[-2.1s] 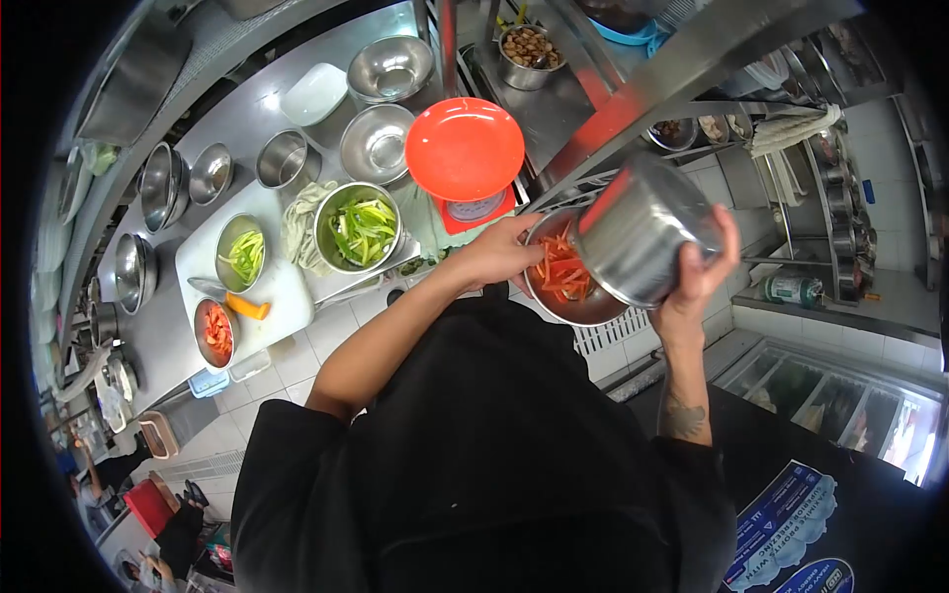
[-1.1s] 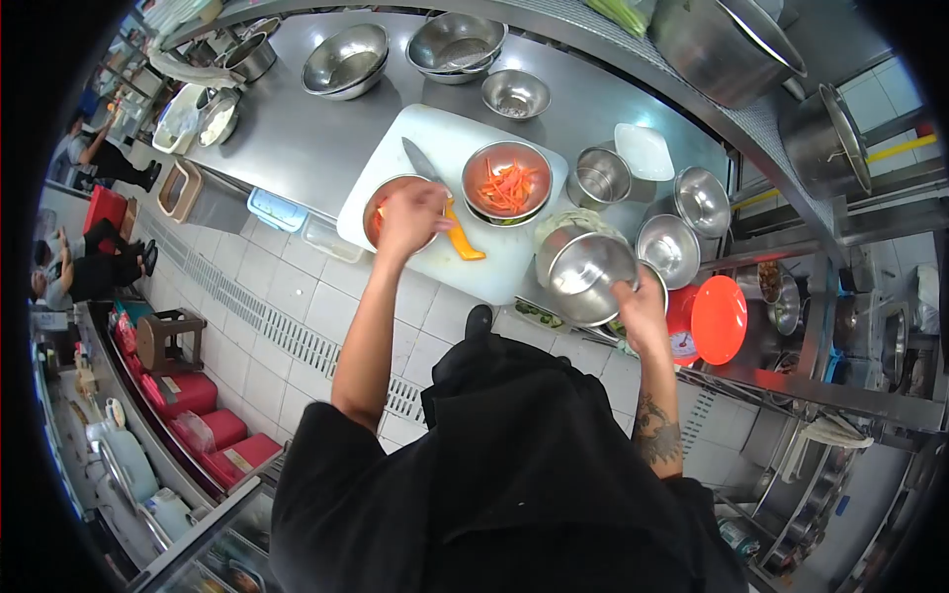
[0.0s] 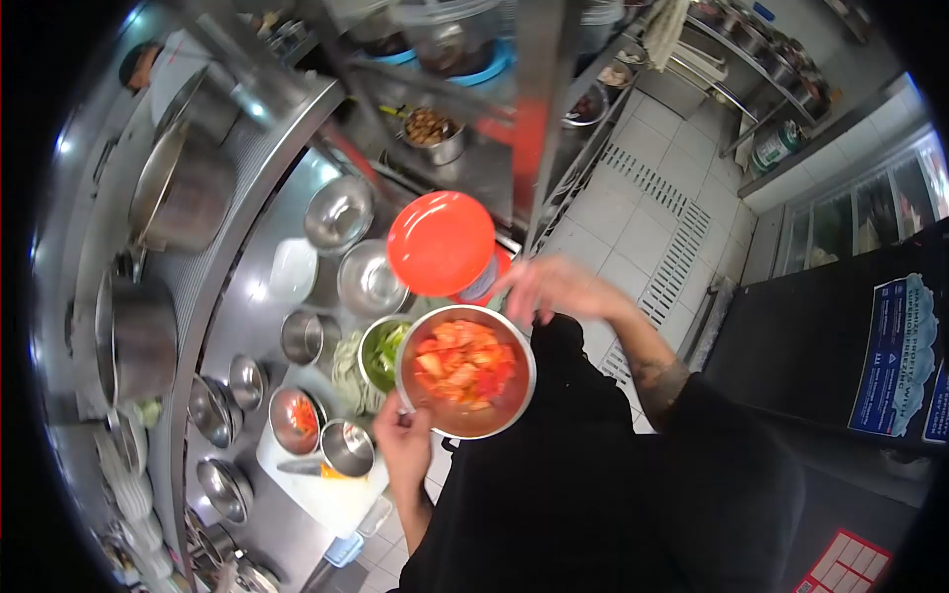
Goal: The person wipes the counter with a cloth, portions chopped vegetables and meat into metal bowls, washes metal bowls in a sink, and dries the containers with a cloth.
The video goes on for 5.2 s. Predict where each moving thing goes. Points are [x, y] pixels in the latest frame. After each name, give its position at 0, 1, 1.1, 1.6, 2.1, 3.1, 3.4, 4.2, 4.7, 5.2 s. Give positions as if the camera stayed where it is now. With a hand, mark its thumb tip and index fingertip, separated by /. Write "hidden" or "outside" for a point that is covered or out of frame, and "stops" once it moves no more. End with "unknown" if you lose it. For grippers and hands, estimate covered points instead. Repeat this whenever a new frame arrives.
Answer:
steel bowl of carrot strips: [297, 420] [297, 420] [297, 420] [297, 420] [297, 420] [295, 420] [296, 418] [297, 416] [388, 418] [616, 190]
steel bowl of chopped tomatoes: [466, 371] [567, 102] [579, 102] stops
steel bowl of green pepper strips: hidden hidden hidden hidden hidden [308, 421] [306, 421] [304, 422] [386, 421] [616, 199]
left hand: [423, 405]/[422, 394] [584, 107]/[582, 110] [593, 109]/[590, 112] [595, 218]/[592, 219] unknown
right hand: [517, 277]/[500, 283] [649, 48]/[647, 56] [641, 47]/[637, 58] [585, 61]/[590, 59] unknown

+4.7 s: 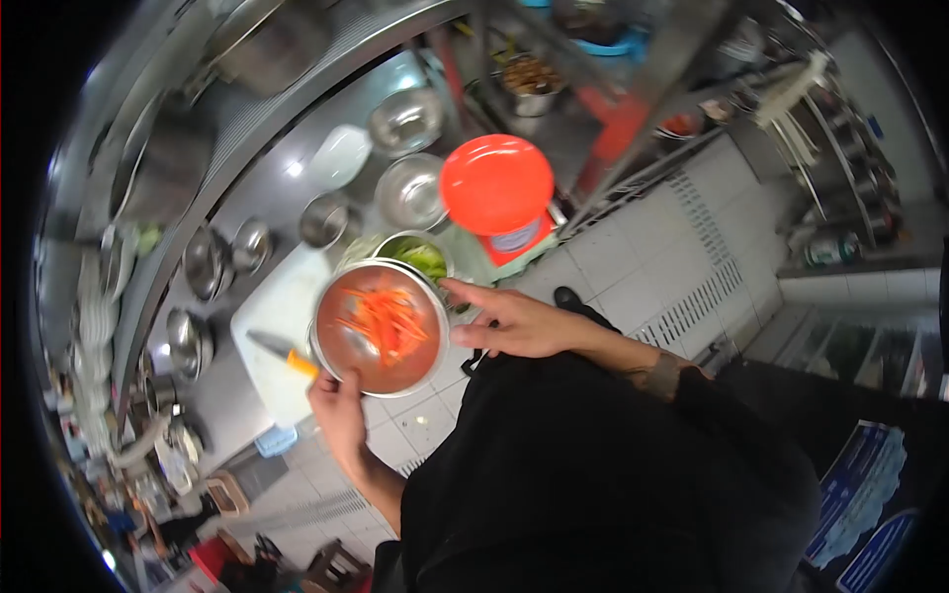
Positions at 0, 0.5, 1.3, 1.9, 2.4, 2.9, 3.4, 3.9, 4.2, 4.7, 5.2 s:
cylindrical steel pot: [327, 341] [327, 341] [343, 280] [307, 313] [364, 422] [564, 393] [795, 239] [827, 178] [848, 167] [846, 111] [841, 65]
cylindrical steel pot: [329, 221] [329, 221] [329, 221] [280, 245] [327, 334] [595, 286] [812, 213] [853, 224] [862, 172] [847, 99] [843, 58]
steel bowl of carrot strips: [378, 328] [678, 212] [592, 118] stops
steel bowl of green pepper strips: [375, 331] [678, 220] [575, 126] [575, 126] [575, 126] hidden hidden hidden hidden hidden hidden
left hand: [351, 367]/[357, 361] [388, 310]/[387, 307] [323, 268]/[318, 237] [280, 294]/[280, 280] [323, 399]/[327, 379] [543, 352]/[560, 331] [791, 211]/[802, 206] [823, 171]/[824, 167] [847, 160]/[854, 156] [845, 105]/[846, 103] [839, 59]/[841, 55]
right hand: [465, 338]/[455, 286] [700, 224]/[692, 204] [648, 237]/[640, 235] [574, 287]/[571, 284] [516, 315]/[509, 304] [657, 304]/[643, 254] [805, 249]/[811, 240] [846, 237]/[852, 241] [858, 186]/[863, 187] [855, 131]/[852, 115] [845, 76]/[843, 71]

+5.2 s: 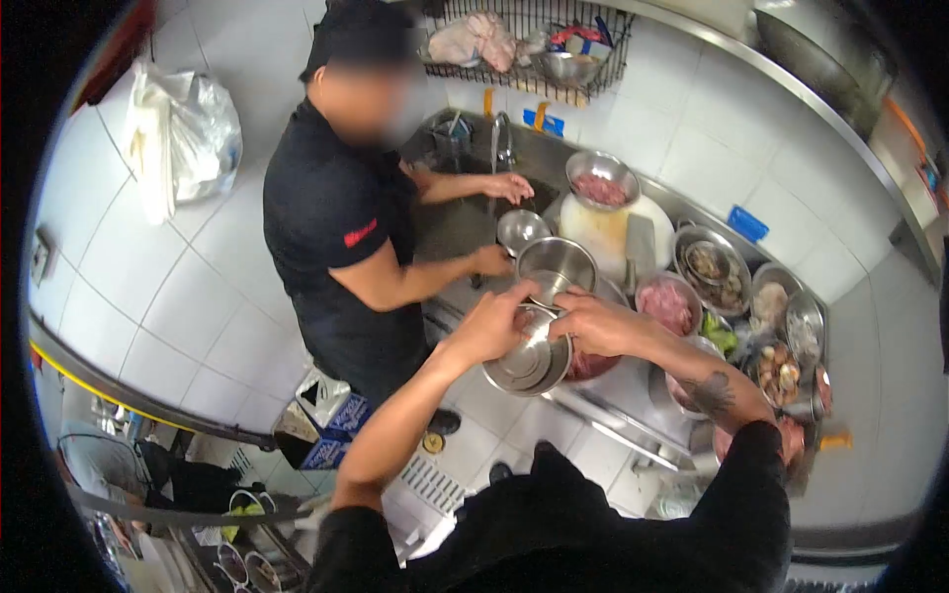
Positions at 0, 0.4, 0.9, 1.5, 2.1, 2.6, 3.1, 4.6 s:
cylindrical steel pot: [526, 353] [535, 136] [531, 160] [500, 154] [500, 162] hidden hidden hidden
cylindrical steel pot: [556, 271] [495, 152] [491, 160] [474, 192] [464, 189] [484, 214] [515, 239] hidden
left hand: [521, 325]/[531, 293] [463, 353]/[461, 349] [498, 148]/[500, 152] [491, 143]/[493, 144] [497, 179]/[498, 177] [464, 449]/[456, 442] outside unknown
right hand: [569, 351]/[556, 340] [504, 163]/[514, 161] [486, 178]/[498, 178] [481, 198]/[482, 191] [476, 188]/[482, 185] [506, 194]/[499, 198] [476, 324]/[470, 331] outside

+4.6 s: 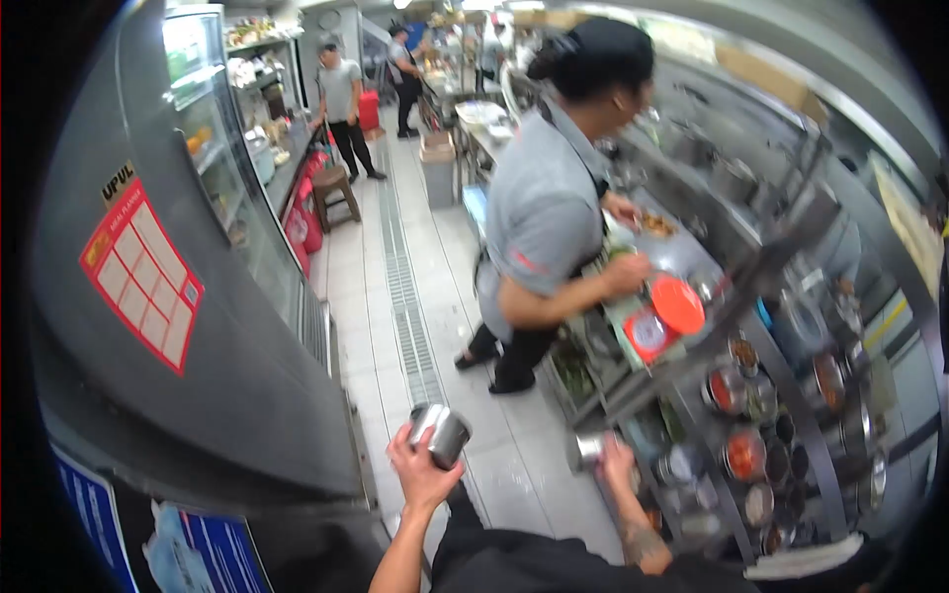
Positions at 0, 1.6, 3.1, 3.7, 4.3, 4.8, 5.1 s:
cylindrical steel pot: [592, 451] [511, 215] hidden [557, 185] stops
cylindrical steel pot: [439, 434] [326, 292] hidden [423, 139] [434, 178] hidden hidden
pale green cloth: hidden [566, 198] hidden [448, 94] [440, 185] hidden hidden
left hand: [456, 462]/[424, 430] [333, 286]/[321, 279] unknown
right hand: [610, 441]/[601, 458] [503, 203]/[509, 204] unknown

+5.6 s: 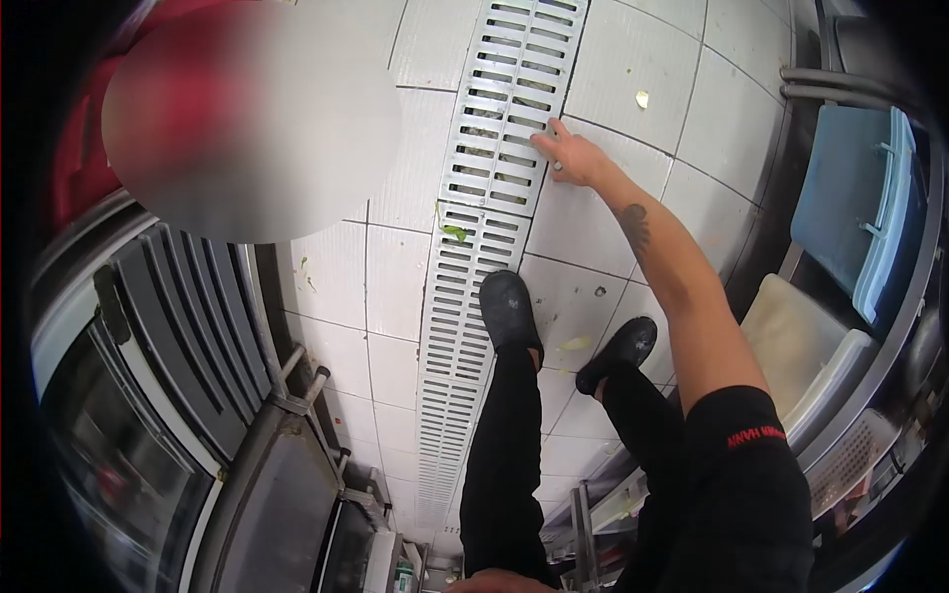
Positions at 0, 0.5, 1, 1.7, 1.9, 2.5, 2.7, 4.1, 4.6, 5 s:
small brown jar with pale lid: [553, 145] [572, 197] [869, 550] hidden hidden hidden hidden hidden hidden hidden
left hand: [479, 577]/[548, 561] outside/[562, 592] outside unknown
right hand: [562, 177]/[536, 137] [571, 219]/[573, 172] unknown

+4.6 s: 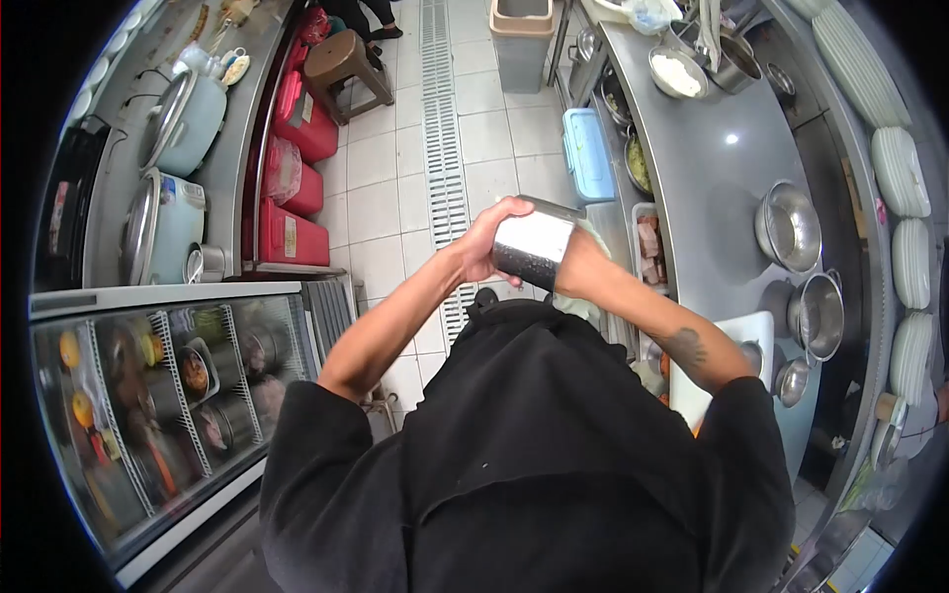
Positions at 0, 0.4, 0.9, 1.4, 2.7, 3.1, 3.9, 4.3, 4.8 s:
cylindrical steel pot: [534, 245] [536, 211] [488, 162] [621, 89] [653, 146] [659, 157] [660, 198] [734, 214] [735, 218]
pale green cloth: [589, 237] [601, 272] [674, 219] [671, 146] [669, 223] [673, 237] [659, 245] [688, 374] [722, 335]
left hand: [524, 206]/[544, 219] [509, 222]/[530, 150] [465, 150]/[462, 131] [631, 225]/[614, 179] [610, 151]/[610, 151] [600, 248]/[613, 223] [701, 181]/[668, 202] [742, 234]/[736, 224] [689, 291]/[704, 270]
right hand: [527, 266]/[516, 247] [534, 300]/[521, 270] [672, 199]/[661, 178] [700, 113]/[694, 101] [701, 192]/[669, 160] [697, 174]/[682, 146] [691, 214]/[670, 193] [714, 371]/[706, 348] [720, 351]/[731, 352]

